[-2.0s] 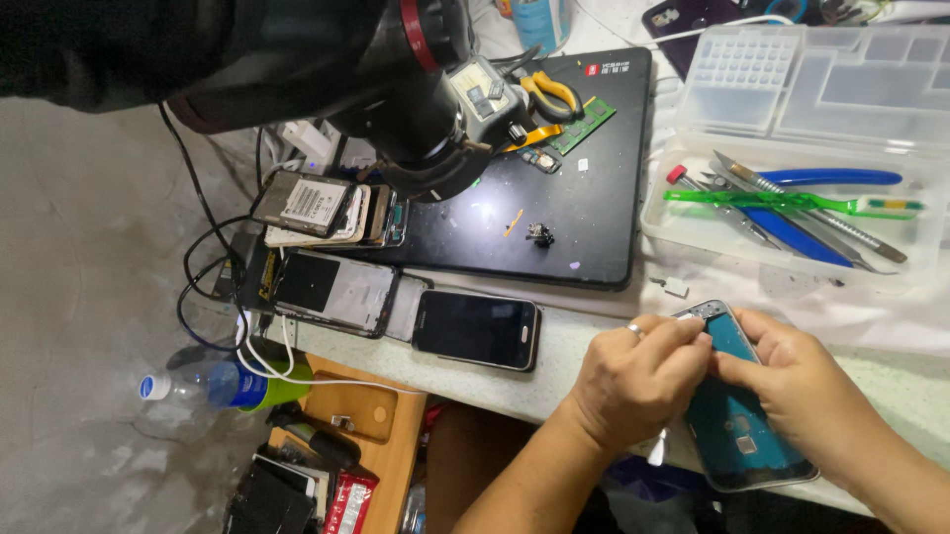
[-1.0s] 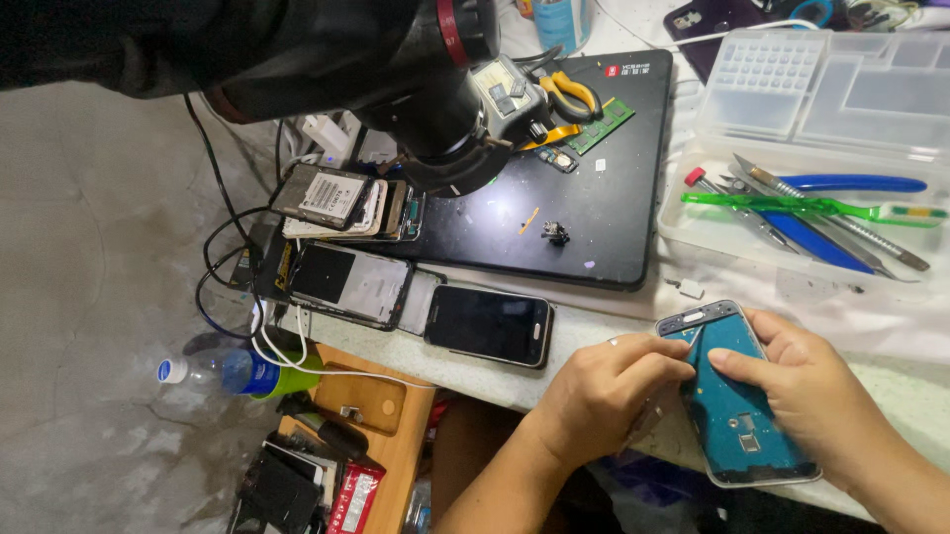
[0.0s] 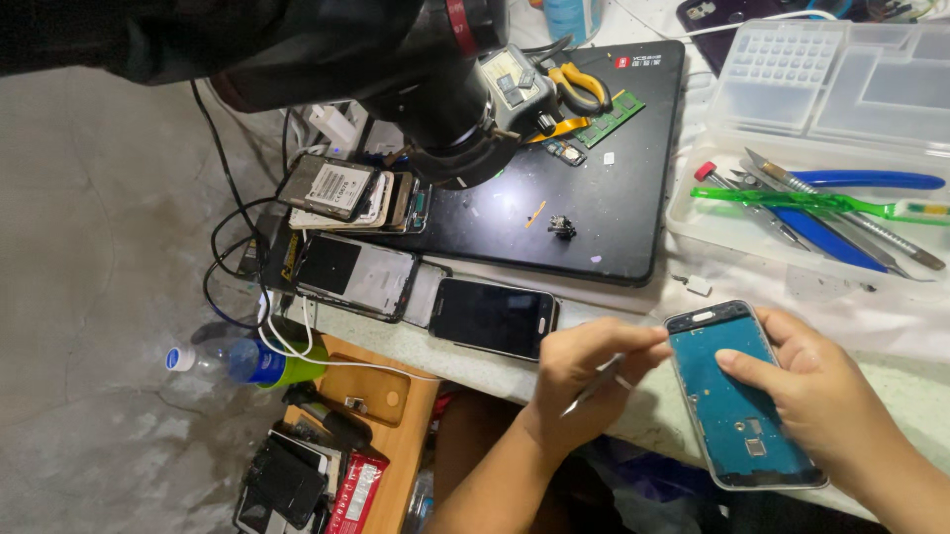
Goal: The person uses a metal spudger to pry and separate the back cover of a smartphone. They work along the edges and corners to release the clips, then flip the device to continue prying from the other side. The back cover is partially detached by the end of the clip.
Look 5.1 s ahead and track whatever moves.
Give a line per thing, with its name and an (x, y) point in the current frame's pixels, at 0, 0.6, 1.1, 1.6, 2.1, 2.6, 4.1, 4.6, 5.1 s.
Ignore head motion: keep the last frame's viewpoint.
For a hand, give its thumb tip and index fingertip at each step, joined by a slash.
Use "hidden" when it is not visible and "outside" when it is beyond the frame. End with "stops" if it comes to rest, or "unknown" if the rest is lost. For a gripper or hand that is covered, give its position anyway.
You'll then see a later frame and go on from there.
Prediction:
metal spudger: (606, 377) (707, 311) (626, 342) (649, 332) (673, 344) (578, 314) (499, 290) (423, 281) (458, 334)
black phone bezel strip: (707, 316) hidden hidden hidden hidden (620, 295) (554, 246) (468, 235) (499, 305)
left hand: (666, 350)/(659, 338) (717, 346)/(709, 344) (666, 328)/(646, 322) (690, 335)/(673, 321) (691, 353)/(691, 347) (618, 296)/(598, 301) (527, 262)/(522, 267) (451, 252)/(435, 256) (491, 308)/(480, 313)
right hand: (727, 356)/(718, 327) (712, 361)/(711, 327) (715, 363)/(709, 322) (701, 361)/(693, 318) (712, 361)/(699, 319) (733, 361)/(722, 322) (738, 351)/(728, 333) (737, 347)/(731, 323) (732, 361)/(726, 331)

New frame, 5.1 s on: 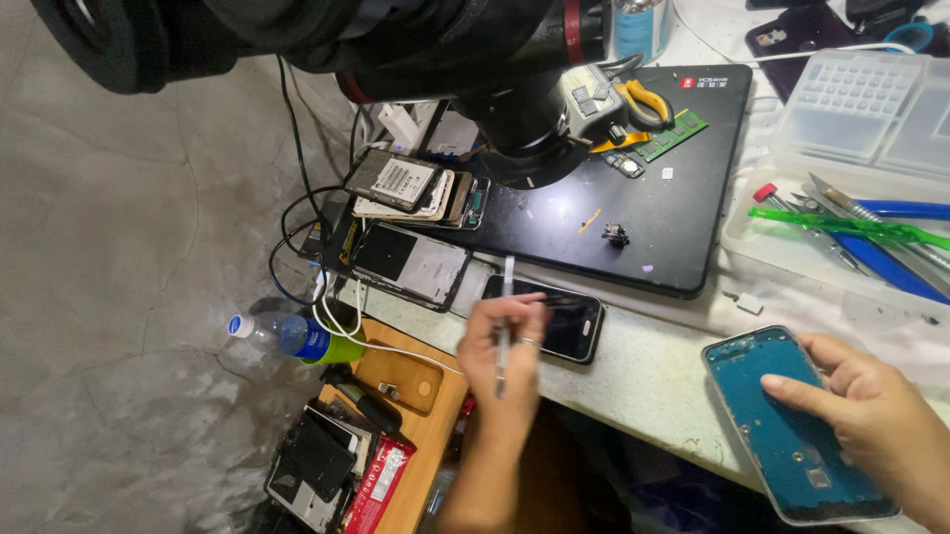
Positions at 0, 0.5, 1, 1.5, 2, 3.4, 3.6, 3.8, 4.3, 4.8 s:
metal spudger: (505, 326) (485, 310) (655, 381) (673, 404) (684, 408) (650, 394) (658, 396) (666, 399) (648, 376) (644, 367)
left hand: (539, 305)/(528, 309) (516, 288)/(506, 290) (690, 373)/(689, 335) (708, 387)/(710, 360) (716, 377)/(709, 362) (680, 380)/(681, 370) (686, 383)/(690, 372) (688, 388)/(696, 375) (670, 383)/(683, 363) (686, 362)/(677, 350)
right hand: (773, 384)/(768, 355) (775, 388)/(770, 356) (783, 377)/(764, 345) (791, 367)/(766, 353) (779, 372)/(760, 364) (769, 377)/(758, 361) stops

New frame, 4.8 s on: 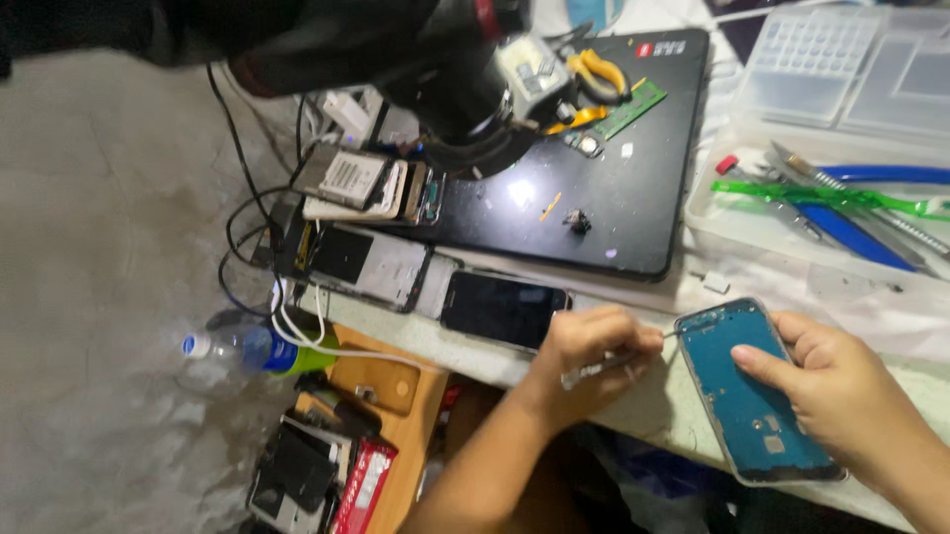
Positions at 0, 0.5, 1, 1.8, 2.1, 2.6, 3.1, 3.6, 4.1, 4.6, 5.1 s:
smartphone with teal interior: (756, 392) (773, 389) (758, 378) (763, 373) (758, 377) (751, 380) (754, 361) (760, 370) (763, 371) (767, 384) (751, 368)
metal spudger: (615, 357) (622, 346) (656, 367) (630, 334) (650, 331) (665, 330) (601, 292) (606, 291) (606, 295) (602, 299) (598, 327)
left hand: (657, 349)/(647, 337) (664, 341)/(661, 331) (683, 344)/(682, 334) (683, 320)/(664, 315) (697, 313)/(671, 318) (701, 304)/(681, 318) (648, 282)/(638, 287) (650, 280)/(647, 289) (651, 283)/(646, 293) (652, 301)/(646, 306) (653, 318)/(642, 327)
right hand: (741, 353)/(730, 340) (766, 341)/(744, 333) (753, 342)/(747, 332) (764, 333)/(749, 324) (761, 340)/(748, 329) (757, 359)/(754, 335) (779, 324)/(746, 316) (778, 315)/(739, 319) (806, 310)/(757, 335) (788, 327)/(744, 332) (745, 348)/(781, 272)

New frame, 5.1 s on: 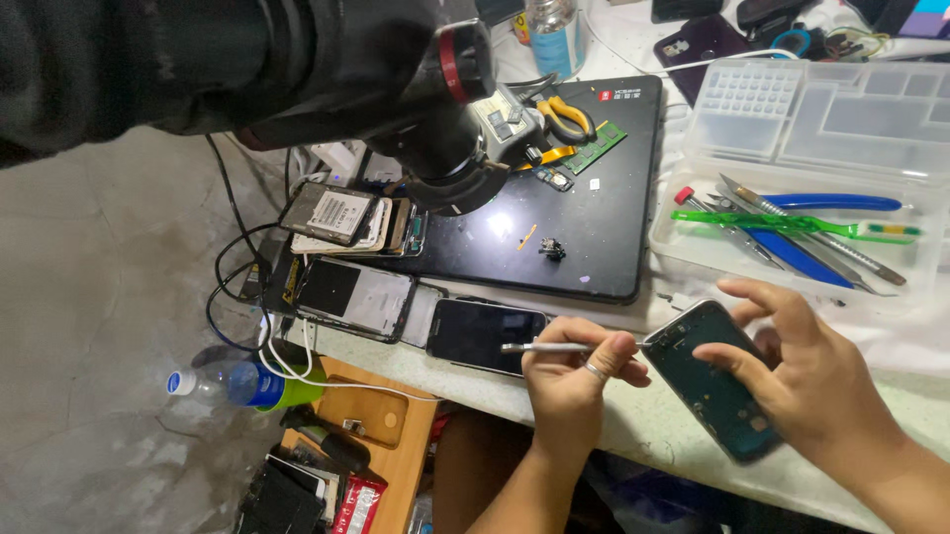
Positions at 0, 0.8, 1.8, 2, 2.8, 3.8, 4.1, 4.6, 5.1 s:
smartphone with teal interior: (718, 381) (704, 373) (701, 369) (702, 373) (696, 373) (699, 371) (712, 358) stops
metal spudger: (573, 347) (566, 357) (571, 358) (569, 355) (570, 354) (588, 335) (581, 313) (582, 324) (586, 329)
left hand: (623, 337)/(614, 346) (604, 341)/(601, 348) (609, 339)/(603, 348) (609, 340)/(603, 351) (624, 347)/(613, 360) (604, 336)/(624, 348) (597, 308)/(619, 310) (587, 303)/(587, 310) (597, 309)/(591, 318)
right hand: (712, 362)/(739, 290) (662, 389)/(687, 291) (658, 388)/(663, 323) (660, 395)/(655, 327) (661, 402)/(651, 337) (664, 403)/(655, 327) (690, 409)/(714, 279) (690, 400)/(707, 271) (694, 408)/(706, 284)

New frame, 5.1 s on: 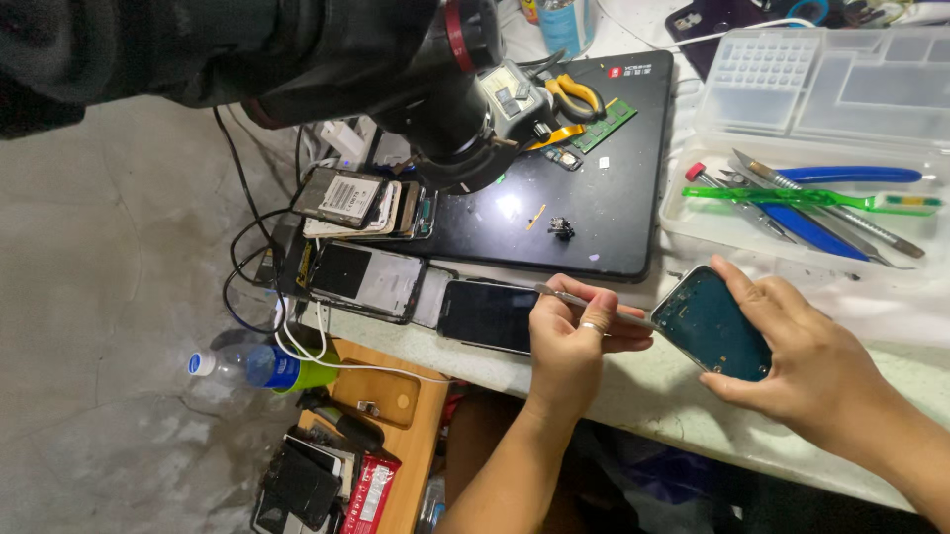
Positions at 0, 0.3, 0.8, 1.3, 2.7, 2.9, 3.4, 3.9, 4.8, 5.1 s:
smartphone with teal interior: (720, 334) (722, 329) (718, 336) (711, 343) (726, 349) (728, 351) (733, 349) (737, 351) (735, 341) (729, 339)
metal spudger: (597, 307) (600, 311) (596, 313) (596, 306) (628, 260) (626, 262) (611, 266) (626, 253) (620, 278) (611, 289)
left hand: (608, 287)/(602, 296) (607, 291)/(603, 298) (605, 294)/(613, 305) (616, 294)/(609, 298) (638, 245)/(622, 238) (638, 246)/(625, 240) (614, 246)/(595, 245) (673, 267)/(661, 252) (669, 266)/(664, 276) (670, 278)/(662, 284)
right hand: (705, 384)/(719, 261) (707, 375)/(729, 251) (705, 382)/(715, 262) (703, 394)/(693, 269) (692, 368)/(689, 281) (686, 369)/(683, 286) (694, 364)/(705, 287) (691, 349)/(716, 277) (694, 337)/(729, 279) (691, 349)/(760, 253)

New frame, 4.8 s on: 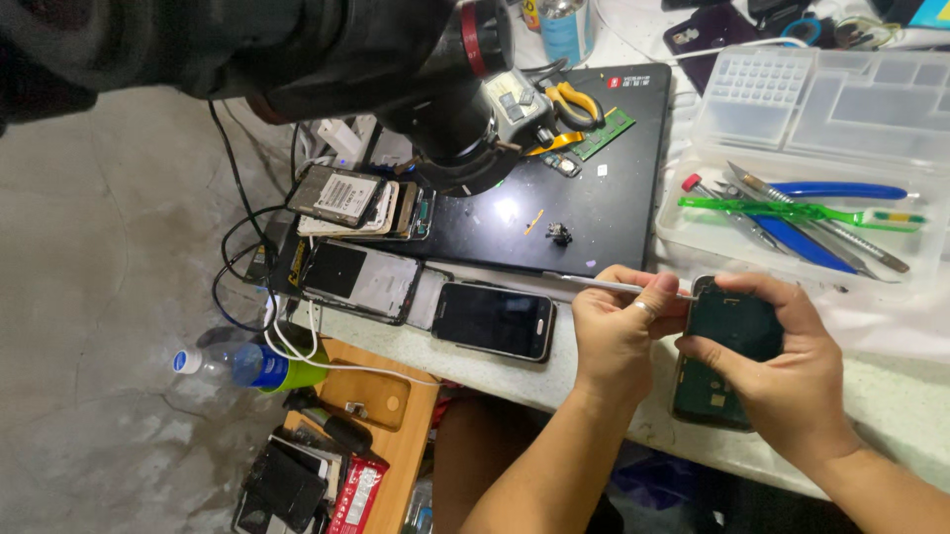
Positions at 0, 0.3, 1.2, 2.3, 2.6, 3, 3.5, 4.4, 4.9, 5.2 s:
smartphone with teal interior: (727, 352) (722, 349) (786, 380) (734, 347) (743, 366) (750, 371) (759, 377) (717, 374) stops
metal spudger: (616, 286) (607, 298) (876, 427) (642, 353) (608, 327) (604, 317) (612, 324) (646, 368) stops
left hand: (664, 276)/(658, 286) (665, 288)/(657, 294) (888, 452)/(891, 449) (685, 341)/(672, 335) (637, 315)/(639, 310) (638, 307)/(638, 303) (658, 321)/(655, 312) (617, 394)/(639, 359) (638, 397)/(640, 360) (639, 393)/(636, 374)
right hand: (687, 347)/(722, 290) (685, 358)/(754, 266) (811, 287)/(794, 329) (769, 305)/(736, 296) (743, 311)/(722, 317) (737, 318)/(726, 330) (731, 334)/(717, 330) (698, 419)/(712, 314) stops

